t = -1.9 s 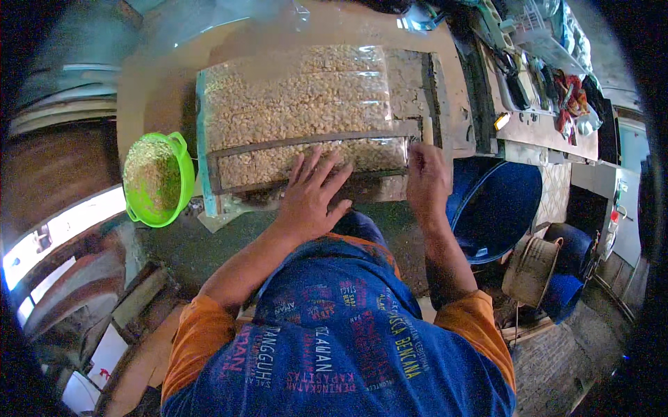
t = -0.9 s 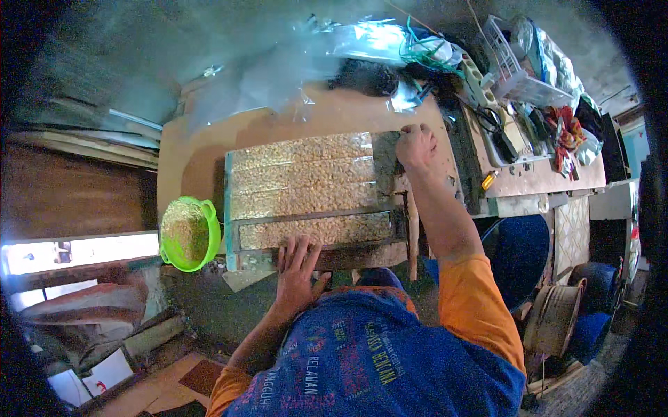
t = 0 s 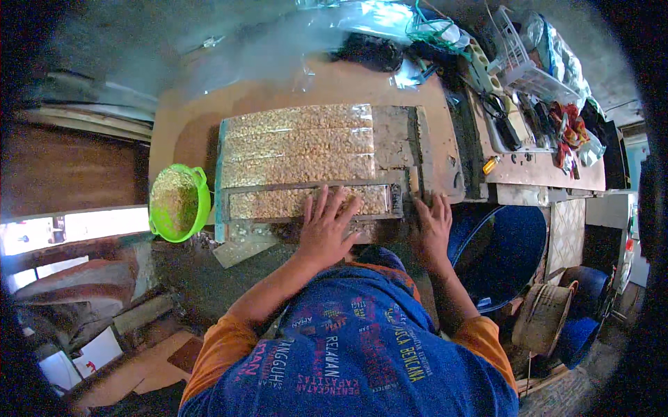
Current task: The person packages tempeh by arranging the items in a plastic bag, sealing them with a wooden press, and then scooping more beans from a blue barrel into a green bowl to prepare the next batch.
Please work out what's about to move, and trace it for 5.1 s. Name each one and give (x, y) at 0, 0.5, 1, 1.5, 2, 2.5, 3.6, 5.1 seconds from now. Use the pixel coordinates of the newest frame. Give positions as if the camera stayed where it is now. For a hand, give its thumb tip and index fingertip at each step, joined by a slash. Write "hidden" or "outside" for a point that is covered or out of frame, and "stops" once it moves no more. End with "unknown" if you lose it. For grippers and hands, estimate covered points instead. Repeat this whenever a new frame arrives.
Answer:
rectangular wooden mold frame: (311, 202) (311, 202) (311, 202) (311, 202) (313, 200) (309, 210) (317, 226) (335, 219)
left hand: (358, 234)/(360, 200) (372, 240)/(377, 205) (324, 243)/(313, 208) (252, 235)/(223, 212) (242, 222)/(226, 206) (234, 242)/(216, 225) (243, 248)/(226, 230) (241, 200)/(235, 198)
right hand: (415, 221)/(416, 200) (414, 216)/(421, 196) (405, 235)/(411, 220) (408, 218)/(415, 205) (409, 212)/(413, 200) (424, 229)/(426, 215) (413, 236)/(418, 225) (423, 246)/(424, 238)

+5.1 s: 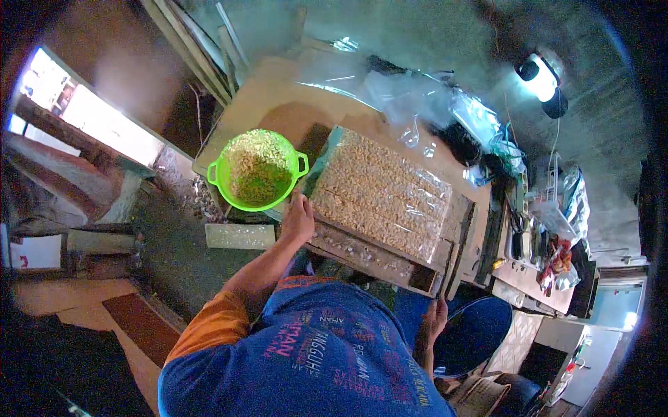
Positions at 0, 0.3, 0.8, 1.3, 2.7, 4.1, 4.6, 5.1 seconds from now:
left hand: (308, 202)/(302, 197) (300, 224)/(285, 201) (292, 245)/(284, 219) (360, 261)/(359, 250) (352, 252)/(349, 251) (283, 280)/(278, 275) (252, 283)/(249, 282) (246, 288)/(243, 287)
right hand: (432, 303)/(434, 297) (390, 330)/(391, 321) (393, 330)/(394, 327) (417, 285)/(417, 280) (404, 288)/(404, 283) (286, 203)/(284, 194) (397, 135)/(401, 127) (435, 133)/(431, 125)

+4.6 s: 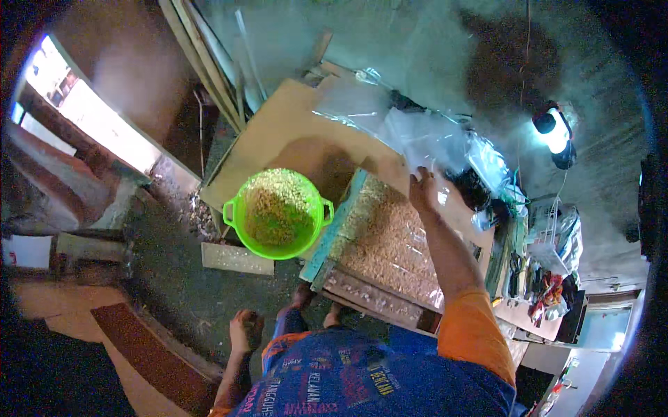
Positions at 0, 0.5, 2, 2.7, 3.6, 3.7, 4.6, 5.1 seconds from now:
clear plastic bag: hidden (432, 156) (371, 289) (380, 359) (404, 369) (407, 368) (406, 347) (401, 343)
left hand: (260, 319)/(257, 318) (252, 322)/(249, 321) (340, 322)/(324, 288) (364, 363)/(375, 364) (394, 357)/(402, 355) (391, 355)/(402, 347) (389, 322)/(401, 332) (369, 338)/(379, 326)
right hand: (413, 178)/(417, 170) (445, 174)/(443, 166) (393, 301)/(396, 301) (396, 368)/(396, 363) (422, 371)/(434, 364) (434, 372)/(446, 364) (436, 360)/(442, 354) (438, 338)/(435, 335)

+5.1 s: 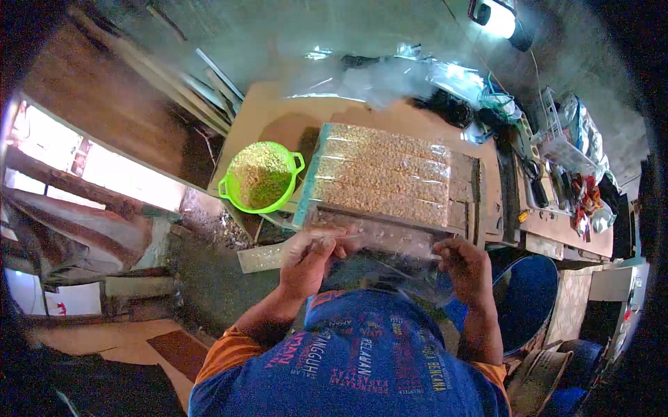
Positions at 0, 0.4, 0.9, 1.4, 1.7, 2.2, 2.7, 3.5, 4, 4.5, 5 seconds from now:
clear plastic bag: (386, 255) (391, 244) (379, 212) (373, 233) (372, 248) (383, 244) (389, 192) (383, 234) stops
left hand: (329, 241)/(342, 231) (349, 227)/(352, 222) (330, 197)/(332, 188) (367, 273)/(355, 229) (383, 279)/(388, 243) (351, 235)/(358, 218) (314, 192)/(326, 172) (317, 268)/(323, 243) (334, 255)/(324, 227) (343, 249)/(331, 225) (336, 248)/(324, 221)
right hand: (441, 251)/(439, 249) (430, 231)/(450, 207) (404, 248)/(413, 228) (404, 275)/(399, 260) (400, 271)/(399, 259) (409, 265)/(418, 254) (479, 225)/(481, 217) (416, 289)/(430, 264) (414, 269)/(435, 246) (407, 257)/(423, 241) (388, 252)/(401, 236)

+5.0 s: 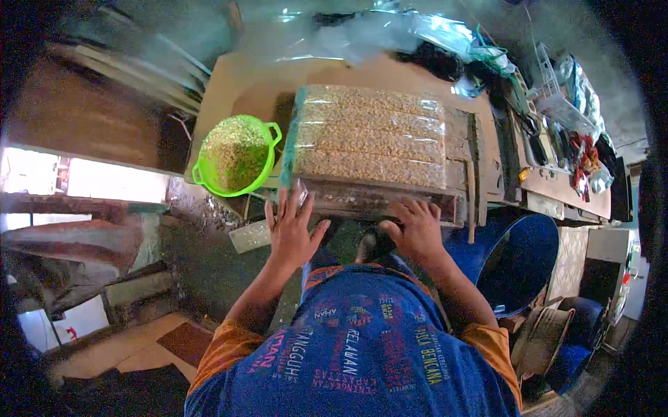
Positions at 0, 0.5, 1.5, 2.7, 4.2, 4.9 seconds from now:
left hand: (327, 223)/(310, 194) (305, 228)/(288, 199) unknown
right hand: (385, 222)/(397, 202) (327, 224)/(337, 202) (312, 224)/(321, 203) (461, 245)/(462, 236) (462, 213)/(474, 201) (470, 226)/(474, 217)

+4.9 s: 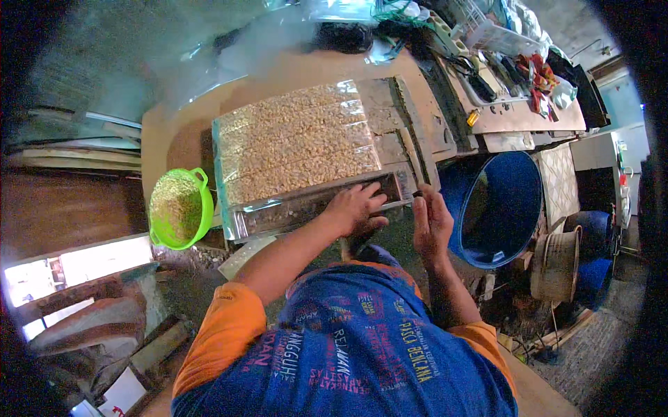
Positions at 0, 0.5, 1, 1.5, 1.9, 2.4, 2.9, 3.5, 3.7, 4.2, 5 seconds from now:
green plastic colander of soybeans: (181, 208) (181, 208) (181, 208) (181, 208) (181, 208) (181, 208) (181, 208) (181, 208) (181, 208) (182, 207) (238, 283)
wooden stick: (414, 163) (414, 163) (414, 163) (414, 163) (417, 168) (409, 194) (398, 182) stops
left hand: (385, 223)/(382, 197) (339, 229)/(338, 202) (280, 233)/(256, 206) (278, 238)/(242, 207) (274, 239)/(240, 206) unknown
right hand: (419, 199)/(422, 187) (365, 215)/(367, 189) (367, 203)/(381, 170) (429, 191)/(441, 177) (434, 200)/(428, 205) (427, 235)/(421, 236) (410, 224)/(404, 224) (431, 235)/(422, 242) (423, 248)/(417, 254) (393, 257)/(392, 261) (298, 302)/(321, 224)

